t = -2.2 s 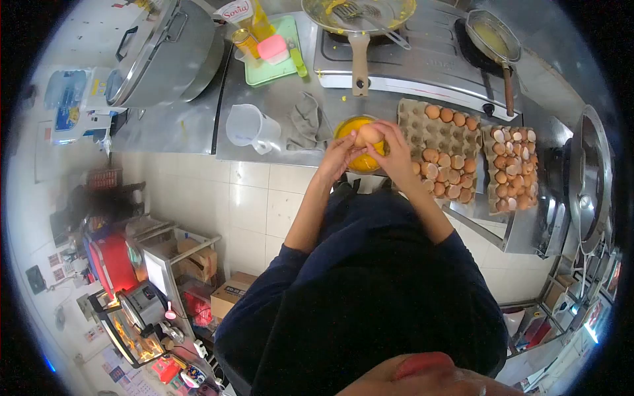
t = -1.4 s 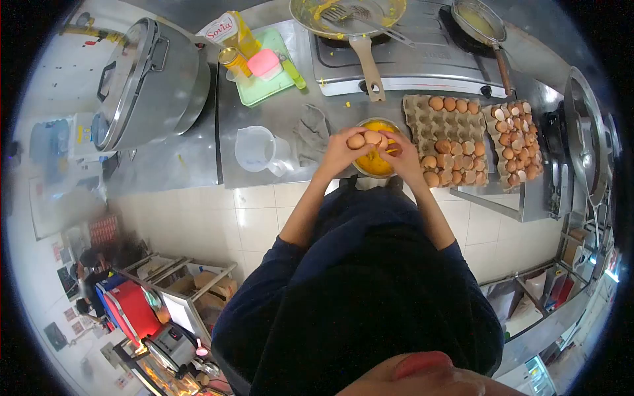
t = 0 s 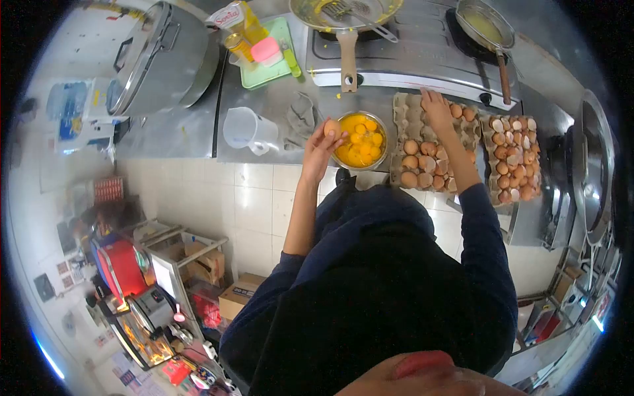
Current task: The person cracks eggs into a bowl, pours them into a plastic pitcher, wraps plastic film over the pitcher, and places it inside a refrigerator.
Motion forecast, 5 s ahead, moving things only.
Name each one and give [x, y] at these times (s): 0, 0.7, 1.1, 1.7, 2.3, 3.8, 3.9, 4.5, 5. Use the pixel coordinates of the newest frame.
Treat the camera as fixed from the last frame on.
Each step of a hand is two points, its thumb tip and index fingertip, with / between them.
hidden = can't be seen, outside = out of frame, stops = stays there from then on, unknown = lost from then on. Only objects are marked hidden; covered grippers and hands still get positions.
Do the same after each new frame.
brown egg: [332, 130] [356, 130] [347, 133] [353, 129] [358, 131] [413, 132] stops
brown egg: [429, 103] [379, 122] [374, 136] [366, 137] [365, 140] [474, 184] [462, 169] [384, 133] [369, 143]
brown egg: [441, 107] [441, 107] [441, 107] [441, 107] [441, 107] [448, 107] [438, 114] [360, 131] [352, 133]
left hand: [332, 131]/[333, 121] [347, 128]/[359, 127] [341, 129]/[350, 119] [345, 137]/[345, 121] [342, 140]/[348, 119] [448, 114]/[450, 98] [439, 116]/[438, 104] [351, 122]/[360, 127] [349, 144]/[347, 123]
right hand: [429, 108]/[423, 88] [382, 124]/[383, 110] [364, 134]/[367, 124] [348, 136]/[359, 125] [355, 138]/[364, 122] [474, 182]/[477, 174] [459, 173]/[467, 161] [375, 138]/[382, 120] [352, 140]/[364, 129]

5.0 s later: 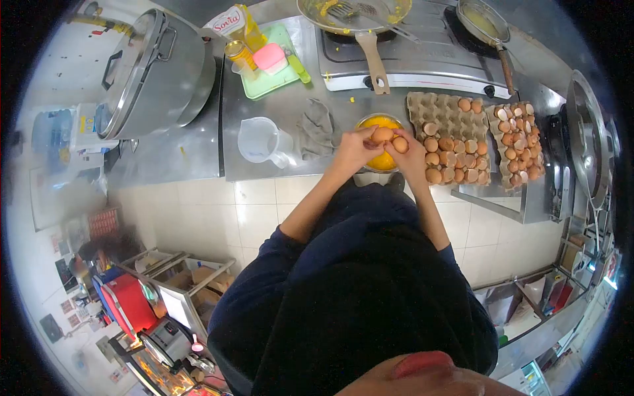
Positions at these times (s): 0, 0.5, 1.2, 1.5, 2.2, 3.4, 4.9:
brown egg: [400, 145] [399, 145] [453, 150] [492, 178] [499, 181] [407, 148] [520, 177]
brown egg: [382, 136] [382, 134] [426, 131] [452, 126] hidden hidden hidden
brown egg: [465, 105] [465, 105] [465, 105] [465, 105] [478, 106] [384, 137] hidden
left hand: [383, 147]/[377, 126] [376, 146]/[378, 124] [430, 146]/[434, 124] [455, 140]/[455, 119] [479, 111]/[477, 99] [386, 146]/[386, 130] [475, 124]/[476, 107]
right hand: [386, 143]/[394, 131] [388, 143]/[396, 129] [450, 145]/[445, 138] [499, 166]/[491, 161] [504, 180]/[501, 174] [393, 147]/[397, 138] [515, 170]/[516, 166]

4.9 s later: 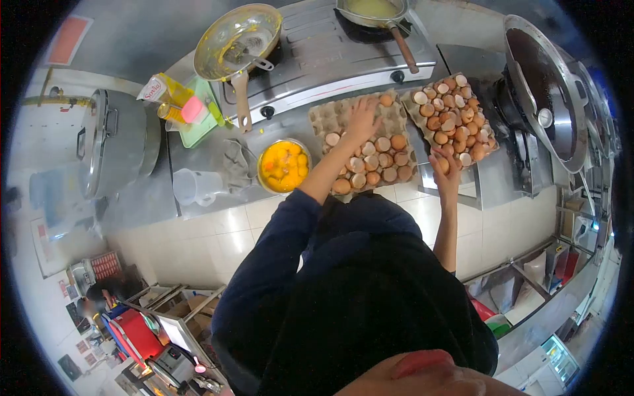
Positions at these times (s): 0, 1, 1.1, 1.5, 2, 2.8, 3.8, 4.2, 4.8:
brown egg: [441, 164] [311, 152] [304, 151] [295, 165] [298, 169] [444, 181] [423, 155] [362, 153] [270, 162]
brown egg: [386, 100] [309, 151] [298, 150] [278, 164] [277, 164] [382, 124] [369, 126] stops
left hand: [379, 119]/[376, 101] [301, 145]/[314, 143] [284, 150]/[297, 147] [266, 170]/[277, 163] [267, 175]/[270, 156] [386, 137]/[381, 118] [360, 152]/[363, 145] [341, 164]/[343, 145] [268, 170]/[265, 156]
right hand: [431, 158]/[435, 152] [313, 161]/[312, 136] [300, 160]/[299, 137] [280, 171]/[284, 160] [285, 170]/[290, 161] [441, 180]/[444, 172] [422, 156]/[426, 148] [375, 143]/[365, 147] [273, 168]/[277, 151]

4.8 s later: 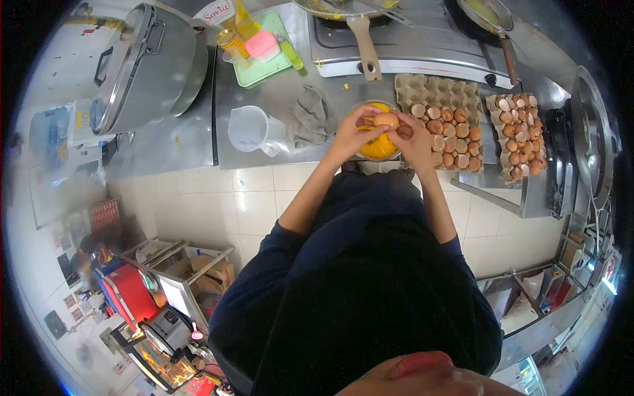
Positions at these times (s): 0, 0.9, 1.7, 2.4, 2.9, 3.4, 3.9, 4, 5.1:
steel mixing bowl: [376, 131] [376, 131] [376, 131] [376, 131] [375, 131] [377, 129] [423, 134] [452, 131] [542, 101]
clear plastic pitcher: [255, 131] [255, 131] [255, 131] [255, 131] [254, 131] [257, 129] [330, 130] [365, 123] [484, 110]
brown egg: [386, 122] [377, 125] [463, 122] hidden hidden hidden hidden hidden hidden
left hand: [386, 131]/[382, 113] [374, 138]/[374, 115] [406, 132]/[404, 108] [332, 163]/[326, 156] [274, 152]/[268, 153] [258, 155]/[267, 163] [309, 151]/[310, 163] [346, 145]/[343, 156] [481, 128]/[475, 136]
right hand: [387, 130]/[392, 113] [381, 138]/[388, 119] [451, 123]/[464, 111] [400, 139]/[400, 126] [395, 142]/[392, 127] [397, 146]/[403, 128] [449, 156]/[458, 132] [479, 157]/[486, 132] [561, 125]/[560, 101]

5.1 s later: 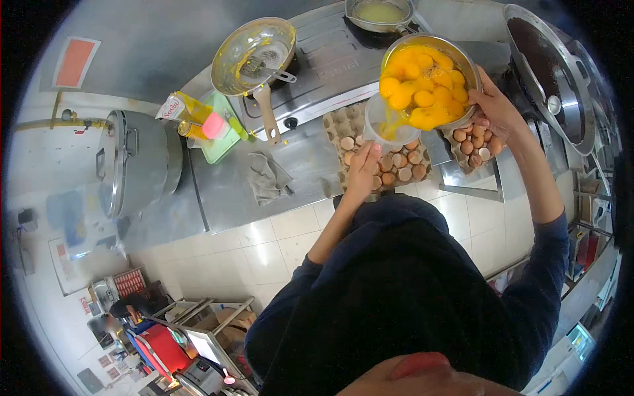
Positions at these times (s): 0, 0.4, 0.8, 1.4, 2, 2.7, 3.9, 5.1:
steel mixing bowl: [430, 82] [429, 78] [426, 77] [423, 77] [422, 75] [403, 91] [373, 99] [307, 160]
clear plastic pitcher: [391, 121] [391, 126] [389, 127] [390, 127] [396, 130] [390, 135] [350, 147] [206, 291]
left hand: [377, 146]/[379, 154] [377, 150]/[379, 159] [370, 150]/[379, 154] [368, 153]/[375, 144] [372, 154]/[380, 148] [365, 157]/[371, 146] [325, 172]/[333, 160] [225, 304]/[230, 301]
right hand: [467, 93]/[461, 66] [467, 89]/[460, 65] [461, 88]/[459, 59] [458, 89]/[459, 61] [458, 90]/[465, 59] [442, 109]/[439, 62] [405, 132]/[421, 101] [328, 172]/[331, 167]

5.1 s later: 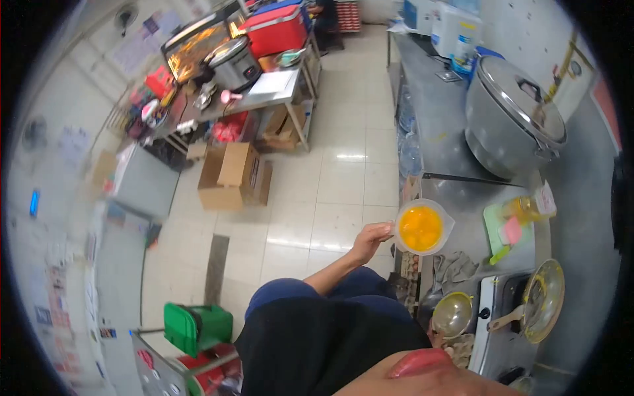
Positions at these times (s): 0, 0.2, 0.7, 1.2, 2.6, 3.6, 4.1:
clear plastic pitcher: [422, 228] [379, 248] [253, 334] [197, 347] [103, 286] [84, 285] [83, 274]
left hand: [388, 228]/[389, 235] [341, 261]/[347, 263] [237, 354]/[242, 347] [199, 368]/[206, 371] [105, 295]/[107, 293] [86, 292]/[86, 291] [83, 280]/[83, 281]
right hand: [435, 328]/[435, 327] [440, 333]/[439, 329] [424, 280]/[427, 269] [442, 262]/[445, 259] [139, 241]/[139, 242] [81, 254]/[81, 252] [75, 261]/[74, 259]

